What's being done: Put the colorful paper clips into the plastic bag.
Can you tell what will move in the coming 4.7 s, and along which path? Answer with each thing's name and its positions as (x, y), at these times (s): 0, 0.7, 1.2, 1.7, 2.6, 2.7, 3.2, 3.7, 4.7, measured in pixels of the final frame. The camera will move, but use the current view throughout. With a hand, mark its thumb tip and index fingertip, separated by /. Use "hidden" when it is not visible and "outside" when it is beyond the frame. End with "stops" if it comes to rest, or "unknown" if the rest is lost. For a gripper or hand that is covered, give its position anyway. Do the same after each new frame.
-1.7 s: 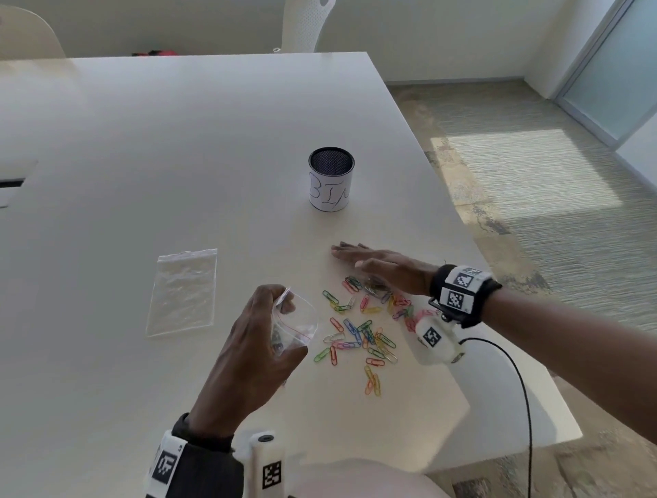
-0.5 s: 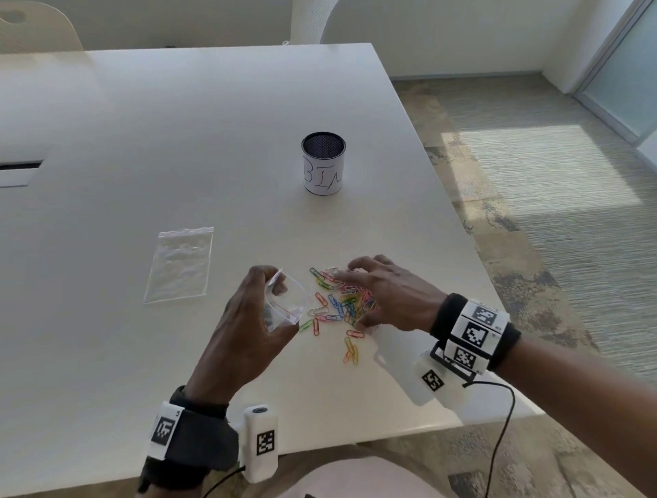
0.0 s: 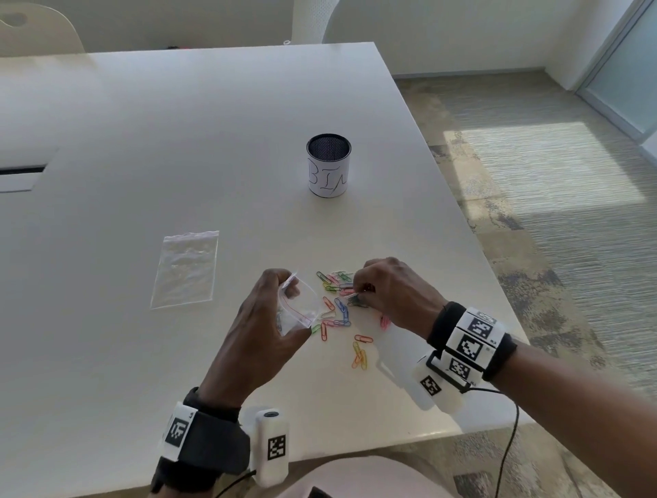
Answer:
clear zip plastic bag: (297, 306) (290, 312) (290, 302) (289, 299) (294, 302) (293, 302) (297, 301) (290, 306) (292, 294)
bunch of colorful paper clips: (343, 306) (347, 305) (347, 305) (347, 305) (343, 300) (343, 301) (321, 314) (321, 314) (327, 302)
left hand: (312, 323)/(296, 289) (305, 319)/(293, 283) (303, 320)/(289, 285) (301, 317)/(288, 282) (304, 319)/(292, 287) (304, 318)/(291, 285) (306, 318)/(294, 284) (299, 315)/(290, 280) (300, 312)/(289, 276)
right hand: (355, 293)/(357, 296) (290, 295)/(283, 294) (349, 288)/(348, 280) (409, 328)/(415, 301) (378, 306)/(360, 306) (375, 301)/(360, 306) (353, 279)/(349, 276) (292, 281)/(282, 281) (348, 290)/(341, 289)

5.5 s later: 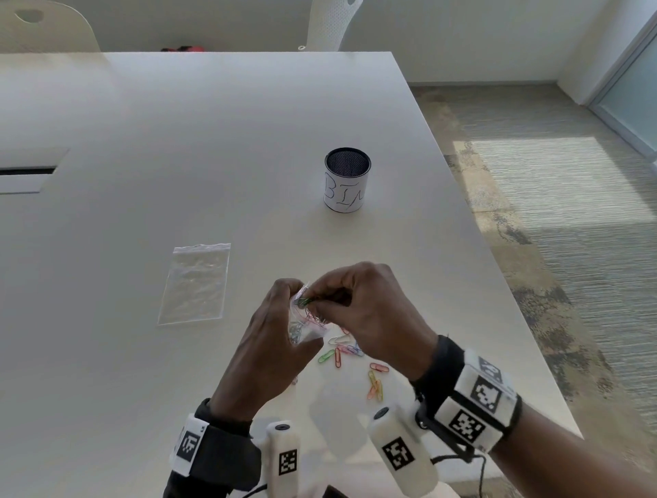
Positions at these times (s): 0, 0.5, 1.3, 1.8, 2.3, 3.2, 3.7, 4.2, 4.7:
clear zip plastic bag: (305, 323) (305, 317) (301, 321) (305, 320) (306, 315) (315, 314) (309, 323) (302, 318) (297, 320)
bunch of colorful paper clips: (346, 350) (346, 350) (365, 340) (358, 335) (347, 344) (353, 349) (353, 349) (351, 343) (341, 358)
left hand: (316, 335)/(308, 296) (312, 334)/(301, 298) (311, 337)/(300, 303) (314, 337)/(301, 302) (316, 332)/(304, 298) (328, 333)/(315, 296) (325, 332)/(310, 297) (328, 329)/(300, 299) (318, 330)/(294, 302)
right hand: (316, 305)/(304, 300) (356, 279)/(351, 273) (372, 398)/(389, 327) (359, 346)/(366, 295) (359, 340)/(343, 335) (346, 301)/(341, 292) (315, 305)/(306, 304) (358, 305)/(350, 302) (326, 381)/(323, 362)

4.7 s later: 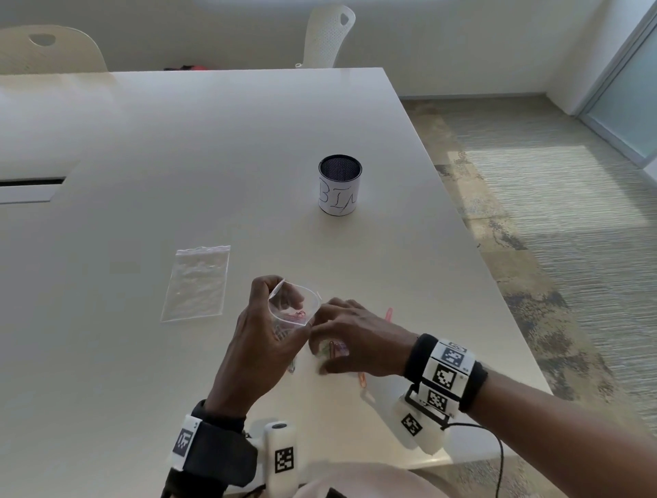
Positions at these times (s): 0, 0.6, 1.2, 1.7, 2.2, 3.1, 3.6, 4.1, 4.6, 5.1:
clear zip plastic bag: (293, 310) (305, 312) stops
bunch of colorful paper clips: (335, 349) (357, 329) (372, 338) (374, 337) (374, 337) (365, 348) (353, 346) (361, 337) (369, 327) (368, 330)
left hand: (312, 319)/(290, 293) (316, 325)/(302, 298) (323, 326)/(307, 300) (323, 327)/(310, 295) (324, 324)/(310, 296) (319, 327)/(308, 300) (321, 326)/(309, 298) (323, 324)/(310, 296) stops
right hand: (321, 371)/(318, 354) (366, 353)/(348, 346) (370, 317)/(370, 327) (336, 302)/(328, 300) (341, 281)/(335, 277) (360, 379)/(372, 324) (346, 374)/(342, 333) (370, 339)/(355, 347) (381, 306)/(376, 311) (331, 296)/(332, 296)

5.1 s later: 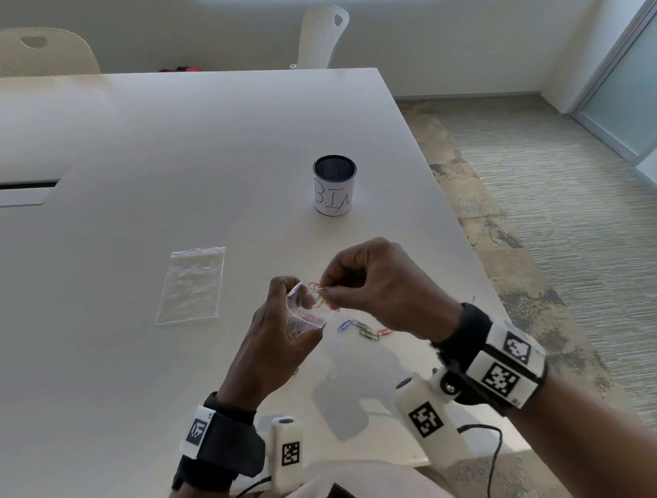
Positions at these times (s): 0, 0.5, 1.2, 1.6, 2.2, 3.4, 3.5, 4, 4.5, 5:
bunch of colorful paper clips: (362, 330) (362, 330) (351, 326) (353, 329) hidden (299, 326) (299, 325) (304, 322) (306, 320) (307, 317)
right hand: (326, 296)/(326, 296) (331, 277)/(330, 274) (358, 341)/(343, 311) (372, 337)/(351, 345) (372, 315)/(364, 321) (368, 293)/(366, 289) (382, 318)/(381, 310) (393, 323)/(384, 321) (368, 325)/(360, 328) (370, 318)/(363, 321)

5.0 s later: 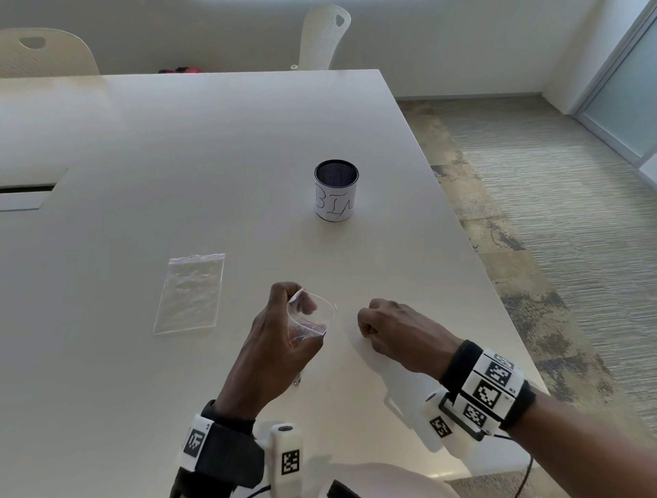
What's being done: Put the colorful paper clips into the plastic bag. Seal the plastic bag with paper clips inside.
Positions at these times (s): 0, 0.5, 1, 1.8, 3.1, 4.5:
clear zip plastic bag: (310, 316) (306, 320) (303, 321) (297, 317) (349, 306) (346, 311)
bunch of colorful paper clips: (308, 331) (304, 332) (301, 333) (299, 367) (350, 322) (345, 326)
left hand: (317, 332)/(306, 304) (316, 334)/(305, 300) (314, 335)/(303, 302) (323, 327)/(298, 291) (338, 294)/(321, 274) (346, 290)/(348, 287)
right hand: (372, 328)/(365, 332) (320, 302)/(320, 302) (312, 297)/(308, 304) (313, 320)/(315, 322) (367, 277)/(369, 276) (361, 290)/(366, 270)

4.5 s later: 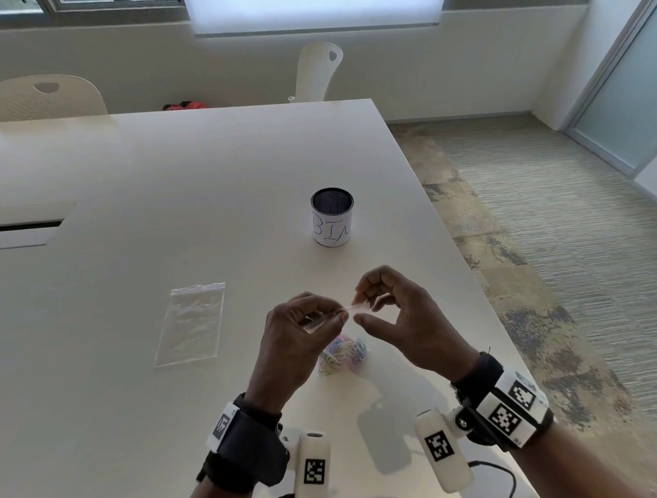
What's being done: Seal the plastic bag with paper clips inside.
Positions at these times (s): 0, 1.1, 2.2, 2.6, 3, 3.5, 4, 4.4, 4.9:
clear zip plastic bag: (344, 339) (345, 340) (343, 335) (341, 337) (336, 334) (342, 347) (311, 361) (230, 395) (195, 413)
bunch of colorful paper clips: (343, 354) (345, 351) (344, 347) (342, 346) (336, 344) (337, 359) (310, 392) (230, 435) (193, 441)
left hand: (343, 317)/(345, 315) (334, 324)/(333, 323) (318, 320)/(319, 322) (325, 324)/(326, 316) (322, 321)/(319, 327) (323, 331)/(320, 335) (300, 386)/(287, 358) (219, 410)/(220, 415) (187, 428)/(168, 400)
right hand: (358, 317)/(362, 297) (347, 321)/(350, 318) (341, 319)/(343, 316) (331, 315)/(333, 317) (345, 312)/(355, 317) (339, 376)/(337, 314) (306, 394)/(309, 379) (243, 410)/(253, 398) (209, 417)/(227, 387)

